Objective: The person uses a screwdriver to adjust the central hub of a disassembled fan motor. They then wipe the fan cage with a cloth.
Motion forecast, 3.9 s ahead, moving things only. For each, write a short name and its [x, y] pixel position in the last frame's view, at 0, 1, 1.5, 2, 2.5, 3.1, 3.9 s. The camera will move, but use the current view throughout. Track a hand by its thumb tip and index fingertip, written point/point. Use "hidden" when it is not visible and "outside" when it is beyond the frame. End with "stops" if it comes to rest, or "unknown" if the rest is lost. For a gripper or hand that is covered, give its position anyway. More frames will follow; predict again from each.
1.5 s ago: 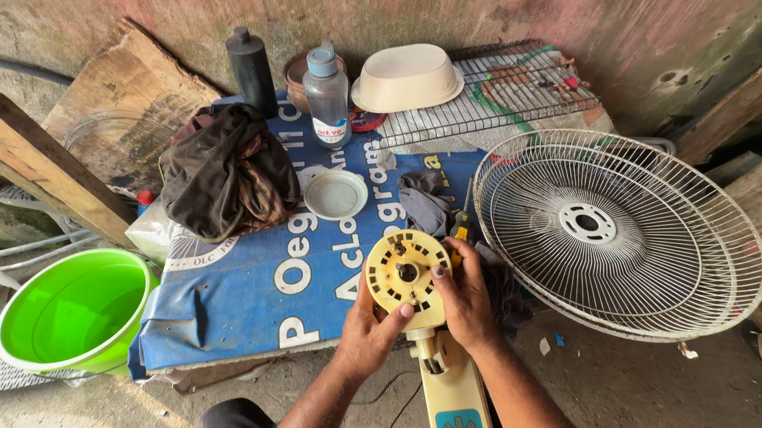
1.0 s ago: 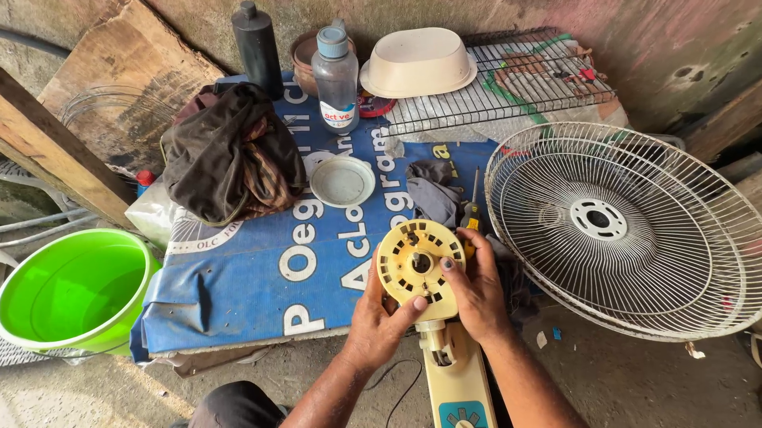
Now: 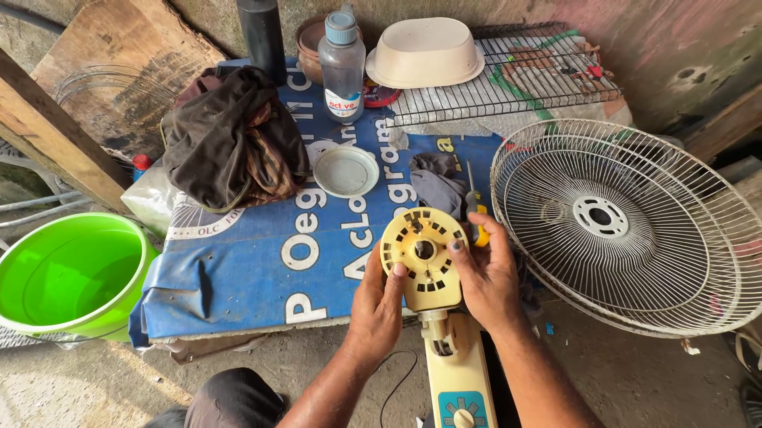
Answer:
yellow and gray screwdriver: [477, 214] [486, 228] [480, 231] [478, 230] [475, 227] [477, 228] [482, 242]
left hand: [399, 263]/[396, 235] [405, 266]/[397, 235] [401, 262]/[395, 236] [399, 276]/[387, 240] [398, 276]/[394, 246] [410, 278]/[400, 243] [415, 285]/[394, 248]
right hand: [455, 244]/[467, 217] [450, 244]/[483, 211] [446, 247]/[477, 211] [446, 252]/[471, 213] [451, 244]/[468, 210] [456, 243]/[470, 211] [456, 264]/[471, 236]

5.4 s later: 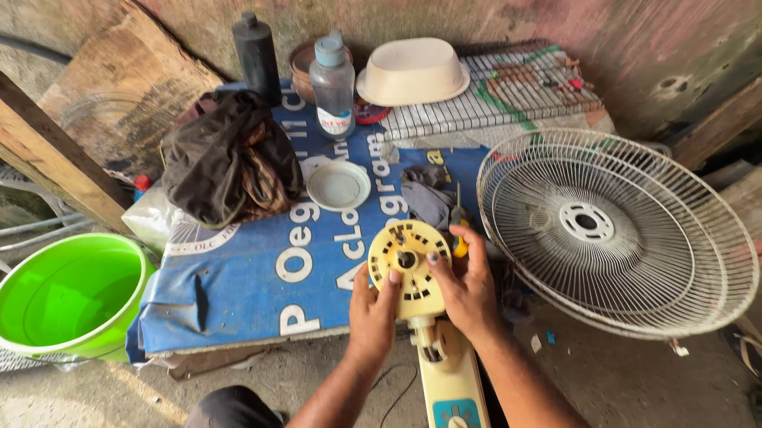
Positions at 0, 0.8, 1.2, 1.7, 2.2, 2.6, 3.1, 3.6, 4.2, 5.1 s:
cream fan motor with stand column: [418, 301] [418, 306] [426, 312] [438, 320] [433, 315] [432, 308] [437, 301] [452, 301] [443, 316] [443, 332]
left hand: [393, 278]/[380, 264] [395, 278]/[410, 290] [409, 283]/[421, 278] [411, 284]/[414, 273] [407, 284]/[405, 268] [412, 276]/[423, 273] [347, 232]/[326, 231] [360, 275]/[360, 259] [430, 307]/[403, 259] [410, 308]/[393, 247]
right hand: [438, 262]/[452, 237] [449, 244]/[412, 247] [450, 261]/[437, 227] [470, 260]/[450, 231] [460, 276]/[443, 229] [453, 275]/[460, 226] [445, 287]/[437, 253] [477, 283]/[445, 264] [506, 329]/[500, 260] [478, 364]/[503, 237]

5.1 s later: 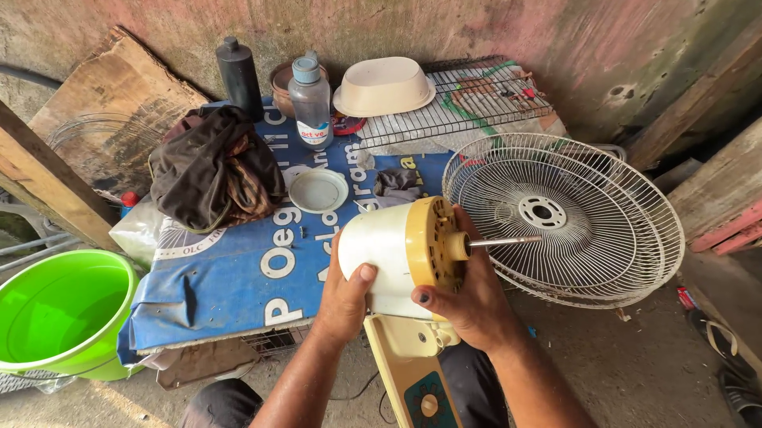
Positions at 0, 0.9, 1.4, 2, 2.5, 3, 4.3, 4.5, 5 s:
left hand: [372, 267]/[362, 227] [385, 277]/[355, 234] [391, 279]/[348, 237] [388, 282]/[387, 242] [393, 270]/[352, 236] [386, 274]/[353, 232] [381, 261]/[361, 220] [380, 257]/[362, 219] [374, 260]/[361, 227]
right hand: [420, 295]/[449, 204] [380, 318]/[451, 220] [417, 287]/[449, 229] [397, 332]/[412, 288] [396, 324]/[417, 275] [438, 289]/[436, 236] [417, 233]/[402, 200] [417, 228]/[404, 201] [446, 226]/[412, 201]

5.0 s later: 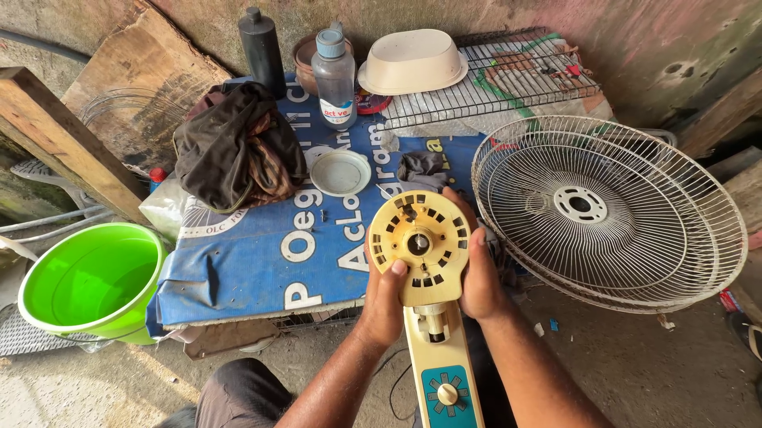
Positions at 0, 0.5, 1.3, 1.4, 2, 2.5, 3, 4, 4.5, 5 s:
cream fan motor with stand column: [427, 287] [431, 281] [431, 280] [430, 280] [427, 277] [428, 278] [425, 283] [390, 283] [348, 279] [349, 283]
left hand: [401, 260]/[387, 221] [407, 255]/[379, 210] [401, 256]/[380, 218] [403, 257]/[379, 219] [407, 261]/[379, 218] [408, 262]/[383, 221] [417, 260]/[382, 223] [376, 272]/[376, 234] [336, 276]/[318, 245] [334, 287]/[318, 250]
right hand: [482, 229]/[444, 197] [462, 231]/[447, 196] [448, 237]/[448, 201] [445, 235]/[446, 201] [444, 256]/[458, 203] [433, 272]/[463, 205] [440, 280]/[469, 204] [417, 367]/[443, 302] [358, 367]/[365, 335] [363, 368]/[371, 339]

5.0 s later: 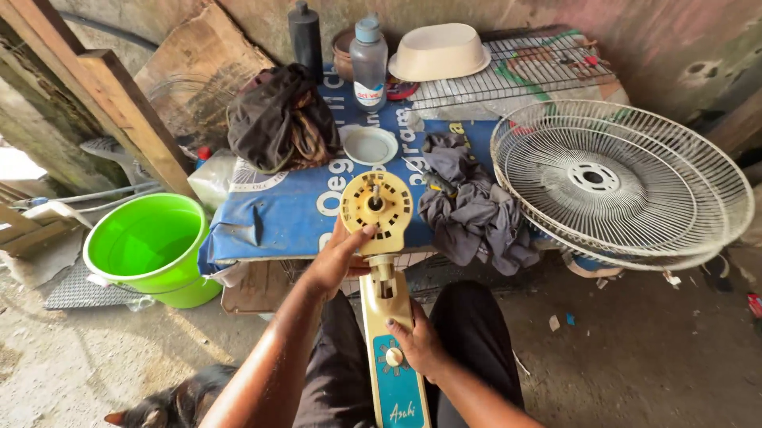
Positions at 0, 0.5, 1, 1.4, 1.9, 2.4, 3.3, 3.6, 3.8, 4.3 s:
left hand: [371, 229]/[355, 206] [376, 230]/[358, 210] [360, 216]/[354, 201] [353, 213]/[352, 196] [354, 222]/[346, 202] [360, 233]/[349, 205] [368, 240]/[349, 209] [367, 238]/[348, 208] [335, 217]/[322, 198] [358, 197]/[359, 177]
right hand: [387, 321]/[395, 301] [430, 276]/[448, 247] [408, 207]/[406, 184] [380, 240]/[411, 179] [392, 259]/[414, 179] [393, 258]/[413, 177] [396, 247]/[417, 192] [401, 246]/[419, 187] [423, 210]/[428, 176] [440, 196]/[448, 181]

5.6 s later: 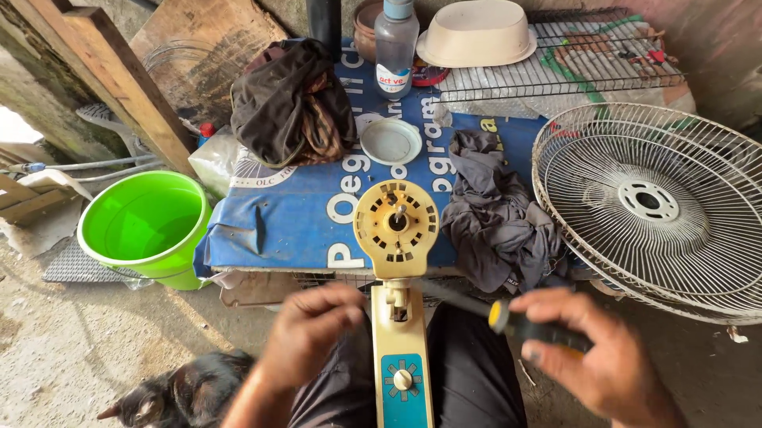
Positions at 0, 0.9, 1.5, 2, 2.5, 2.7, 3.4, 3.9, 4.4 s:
yellow and gray screwdriver: [506, 319] [504, 324] [469, 273] [433, 261] [426, 259] [420, 256] [413, 239] [414, 235] [416, 228]
left hand: [349, 313]/[357, 307] [393, 330]/[406, 320] [406, 270]/[405, 252] [402, 247]/[399, 238] [398, 251]/[396, 239] [398, 252]/[395, 237] [394, 250]/[395, 235] [394, 251]/[394, 236] [377, 242]/[376, 220]
right hand: [532, 353]/[535, 319] [543, 347]/[534, 308] [501, 305]/[513, 268] [456, 293]/[454, 273] [453, 293]/[447, 271] [448, 290]/[443, 270] [434, 268]/[417, 230] [435, 262]/[416, 224] [420, 254]/[409, 201]

